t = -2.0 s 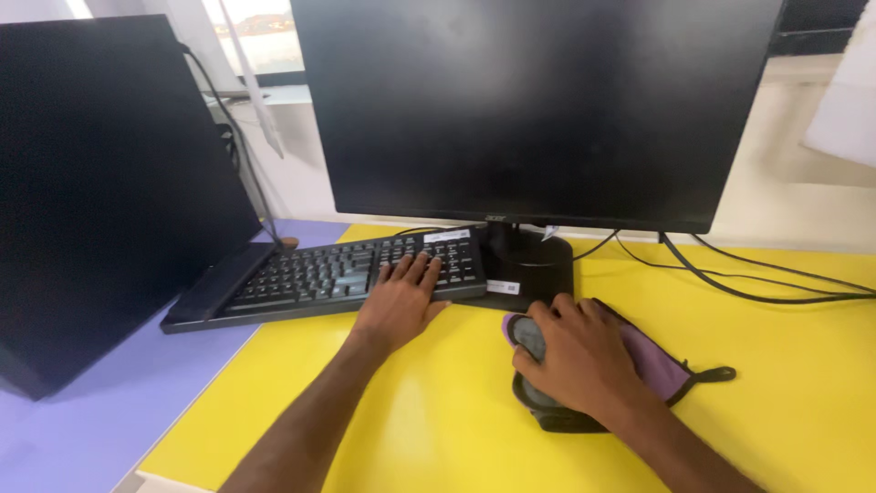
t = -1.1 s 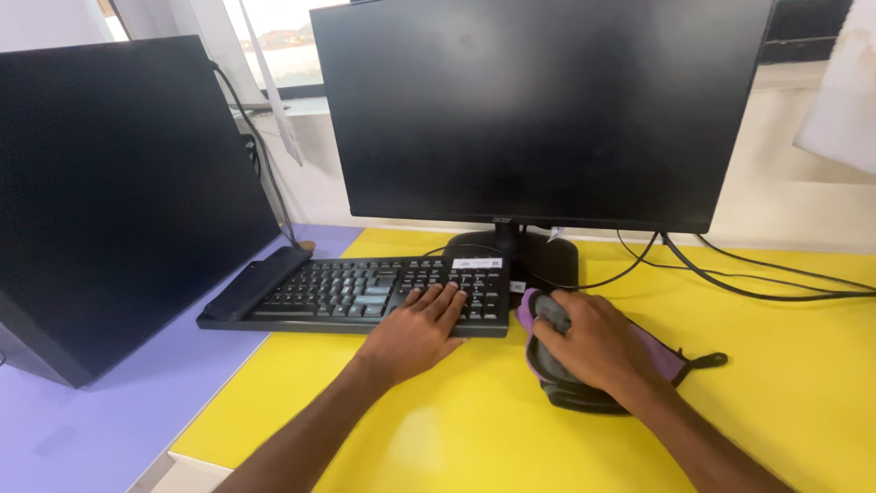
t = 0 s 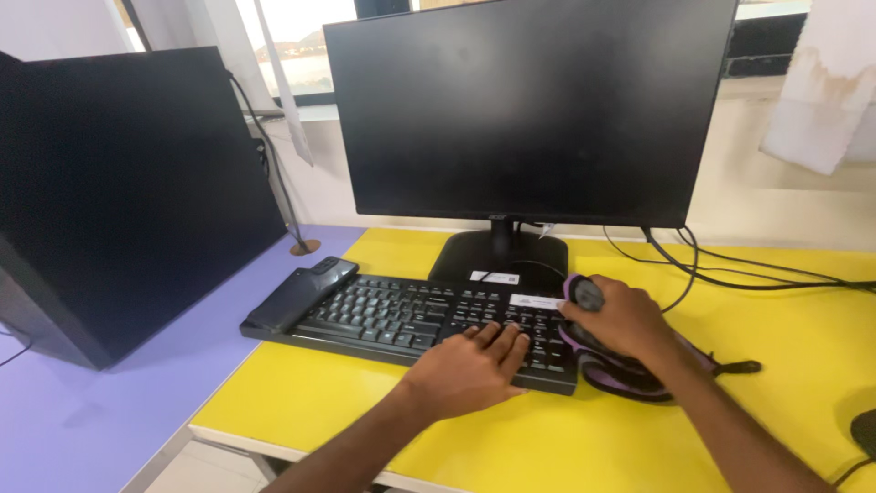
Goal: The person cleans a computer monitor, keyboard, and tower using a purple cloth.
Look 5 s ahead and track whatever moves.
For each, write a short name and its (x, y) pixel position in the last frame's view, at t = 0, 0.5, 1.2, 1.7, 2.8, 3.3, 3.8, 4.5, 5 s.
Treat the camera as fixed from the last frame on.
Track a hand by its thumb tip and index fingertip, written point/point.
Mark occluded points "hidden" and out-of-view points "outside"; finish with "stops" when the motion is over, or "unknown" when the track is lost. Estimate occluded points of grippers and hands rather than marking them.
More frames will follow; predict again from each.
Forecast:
black keyboard: (415, 326) (476, 369) (485, 374) stops
purple and grey cloth: (623, 349) (728, 379) (757, 381) (651, 314) (602, 296) (619, 299) (645, 306) (497, 313) (637, 285)
black Acer monitor: (520, 120) (520, 120) (520, 120) (520, 120) (519, 147) (514, 147) (508, 136) (512, 143) (519, 138)
smartphone in dark case: (304, 293) (331, 338) (340, 355) stops
left hand: (519, 395)/(520, 336) (612, 440)/(612, 387) (661, 409)/(606, 379) (534, 235)/(495, 226) (524, 226)/(521, 228) (523, 227)/(510, 223) (522, 205)/(512, 196) (512, 193)/(506, 189) (518, 192)/(512, 190)
right hand: (559, 311)/(584, 306) (655, 350)/(671, 339) (676, 350)/(687, 339) (604, 266)/(630, 241) (575, 294)/(574, 266) (580, 300)/(583, 279) (584, 303)/(594, 288) (462, 300)/(454, 287) (565, 281)/(593, 247)

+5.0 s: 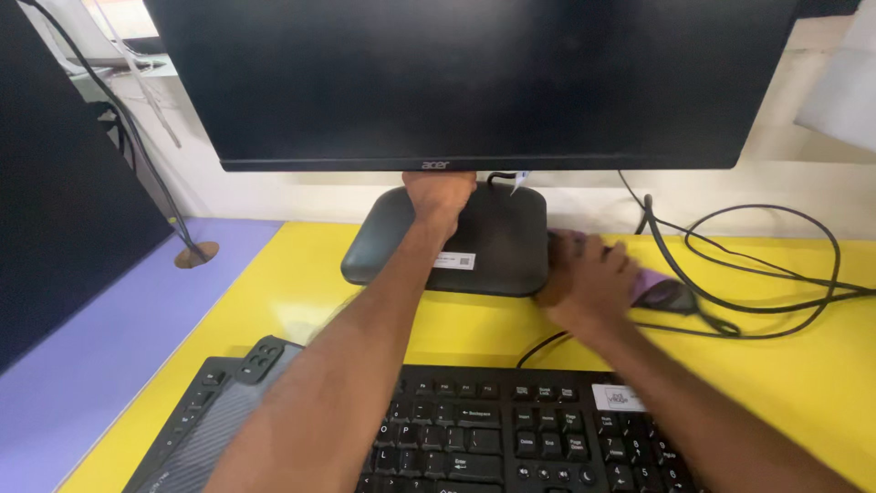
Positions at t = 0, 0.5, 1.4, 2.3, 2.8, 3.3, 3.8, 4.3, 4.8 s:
purple and grey cloth: (630, 283) (606, 285) (628, 294) (604, 285) (579, 287) (539, 304) (544, 315) (537, 329) (610, 333)
black Acer monitor: (468, 82) (467, 71) (459, 90) (490, 114) (485, 109) (456, 59) stops
left hand: (473, 165)/(465, 162) (470, 163)/(464, 158) (473, 160)/(444, 146) (491, 195)/(468, 176) (489, 201)/(463, 180) (457, 260)/(402, 222) (412, 392)/(379, 365) (406, 431)/(364, 373) (432, 477)/(363, 386)
right hand: (538, 281)/(571, 234) (500, 292)/(516, 239) (538, 296)/(551, 266) (593, 265)/(600, 242) (568, 277)/(572, 250) (533, 311)/(531, 275) (538, 320)/(536, 286) (527, 333)/(529, 295) (609, 332)/(607, 300)

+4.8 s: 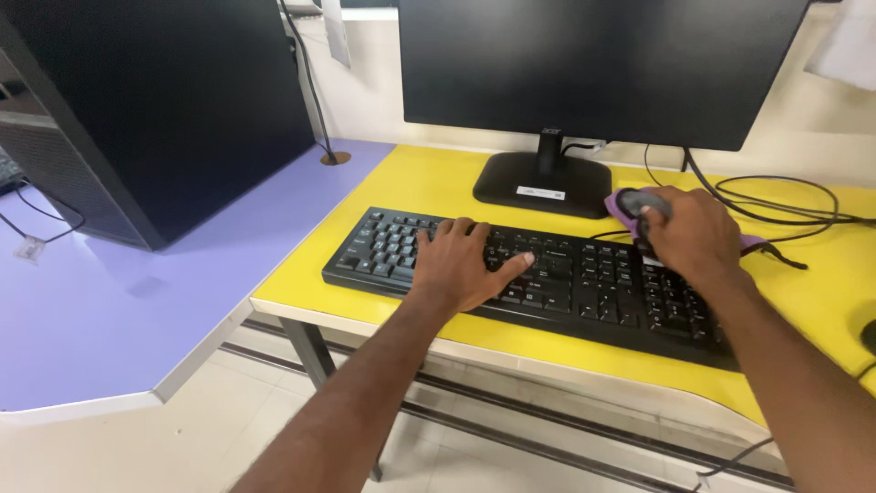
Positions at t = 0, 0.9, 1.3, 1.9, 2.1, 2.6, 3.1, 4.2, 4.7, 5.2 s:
black keyboard: (537, 281) (498, 263) (502, 252) (512, 238) (515, 235) (539, 196) (532, 185) (535, 195) stops
purple and grey cloth: (650, 219) (636, 258) (652, 248) (658, 240) (661, 237) (628, 263) (547, 231) (450, 234) (339, 277) (555, 238)
left hand: (530, 268)/(480, 231) (514, 323)/(519, 220) (518, 304)/(531, 241) (510, 284)/(507, 210) (510, 281)/(517, 223) (528, 207)/(520, 180) (527, 184)/(517, 166) (524, 201)/(524, 178) (522, 211)/(523, 186) (524, 210)/(528, 188)
right hand: (649, 216)/(651, 198) (630, 255)/(632, 233) (628, 262)/(639, 231) (625, 260)/(643, 227) (626, 261)/(644, 226) (585, 292)/(594, 278) (509, 242)/(528, 242) (431, 236)/(459, 208) (397, 283)/(397, 254) (541, 248)/(560, 241)

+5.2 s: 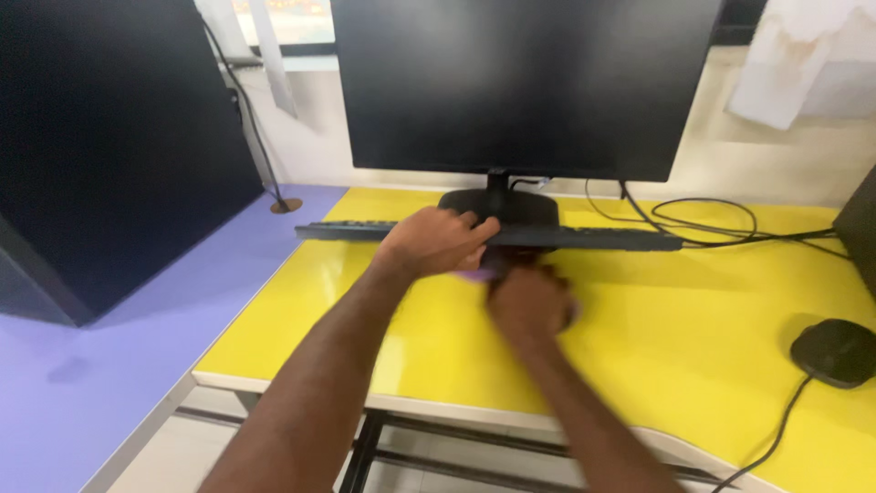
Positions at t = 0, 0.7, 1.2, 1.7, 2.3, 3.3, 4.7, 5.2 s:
black keyboard: (490, 237) (483, 250) (484, 260) (479, 272) stops
purple and grey cloth: (513, 274) (616, 290) (528, 337) (498, 347) (583, 178) (547, 257) (563, 249) (571, 250)
left hand: (480, 250)/(482, 228) (480, 270)/(481, 240) (477, 294)/(487, 255) (474, 314)/(485, 270) (487, 297)/(466, 252) (526, 272)/(504, 235) (521, 273)/(497, 252) (525, 273)/(497, 250)
right hand: (501, 285)/(518, 276) (609, 306)/(635, 290) (571, 354)/(586, 321) (508, 382)/(519, 347) (610, 144)/(636, 125) (541, 274)/(543, 236) (567, 266)/(566, 233) (586, 264)/(592, 232)

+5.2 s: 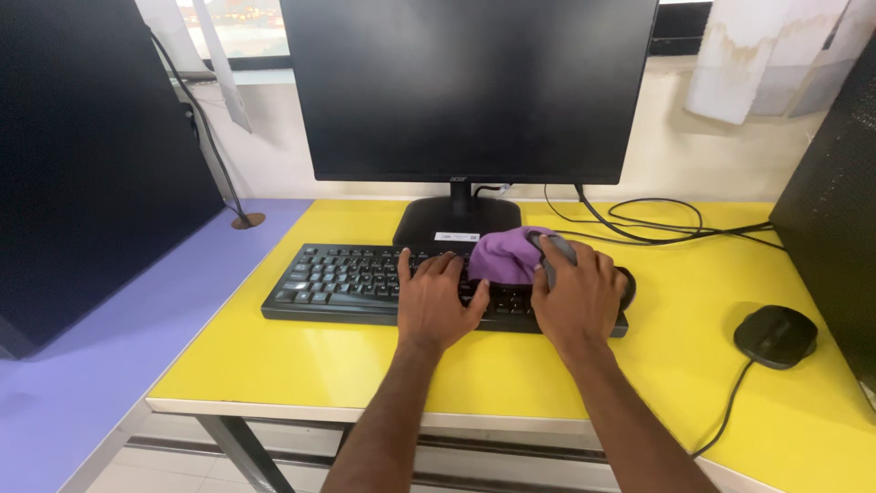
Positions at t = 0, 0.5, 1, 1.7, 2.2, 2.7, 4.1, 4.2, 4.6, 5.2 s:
purple and grey cloth: (527, 259) (526, 260) (654, 267) (705, 288) (704, 245) (650, 239) (644, 264) (643, 274) (646, 276) (650, 310)
bunch of black cables: (650, 222) (650, 222) (650, 222) (650, 222) (661, 201) (651, 201) (662, 222) (663, 230) stops
left hand: (483, 283)/(456, 261) (485, 285)/(456, 262) (490, 286)/(457, 261) (625, 267)/(636, 241) (627, 223)/(623, 222) (611, 223)/(609, 220) (602, 246)/(606, 229) (609, 248)/(609, 230) (631, 283)/(611, 249) (611, 287)/(604, 267)
right hand: (541, 272)/(546, 240) (538, 275)/(545, 243) (676, 261)/(704, 256) (738, 282)/(740, 257) (729, 247)/(754, 227) (625, 246)/(649, 229) (662, 281)/(657, 274) (660, 293)/(655, 287) (659, 291)/(654, 278) (664, 331)/(668, 318)

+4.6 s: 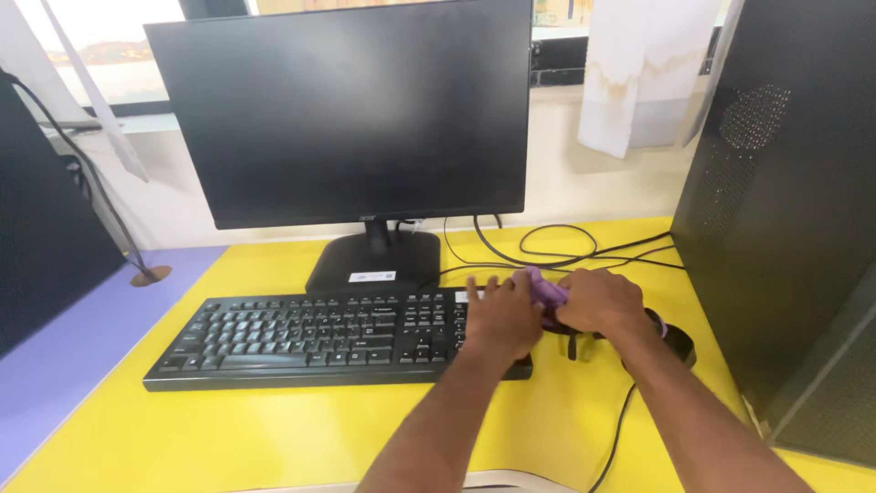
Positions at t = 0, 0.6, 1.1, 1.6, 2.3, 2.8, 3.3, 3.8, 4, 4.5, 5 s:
purple and grey cloth: (554, 299) (557, 332) (570, 391) (563, 308) (553, 279) (551, 334) (561, 295) (577, 327) (561, 290) (592, 265) (598, 275)
left hand: (541, 307)/(522, 275) (521, 313)/(516, 293) (509, 355)/(498, 323) (516, 366)/(482, 325) (527, 371)/(489, 322) (547, 379)/(506, 317) (544, 365)/(496, 316) (542, 367)/(496, 317) stops
right hand: (565, 313)/(562, 299) (569, 351)/(574, 337) (596, 428)/(590, 408) (573, 326)/(581, 310) (561, 298)/(574, 297) (570, 361)/(570, 343) (567, 317)/(572, 304) (569, 329)/(589, 322) (561, 314)/(581, 293) (612, 280)/(627, 267) (618, 306)/(627, 304)

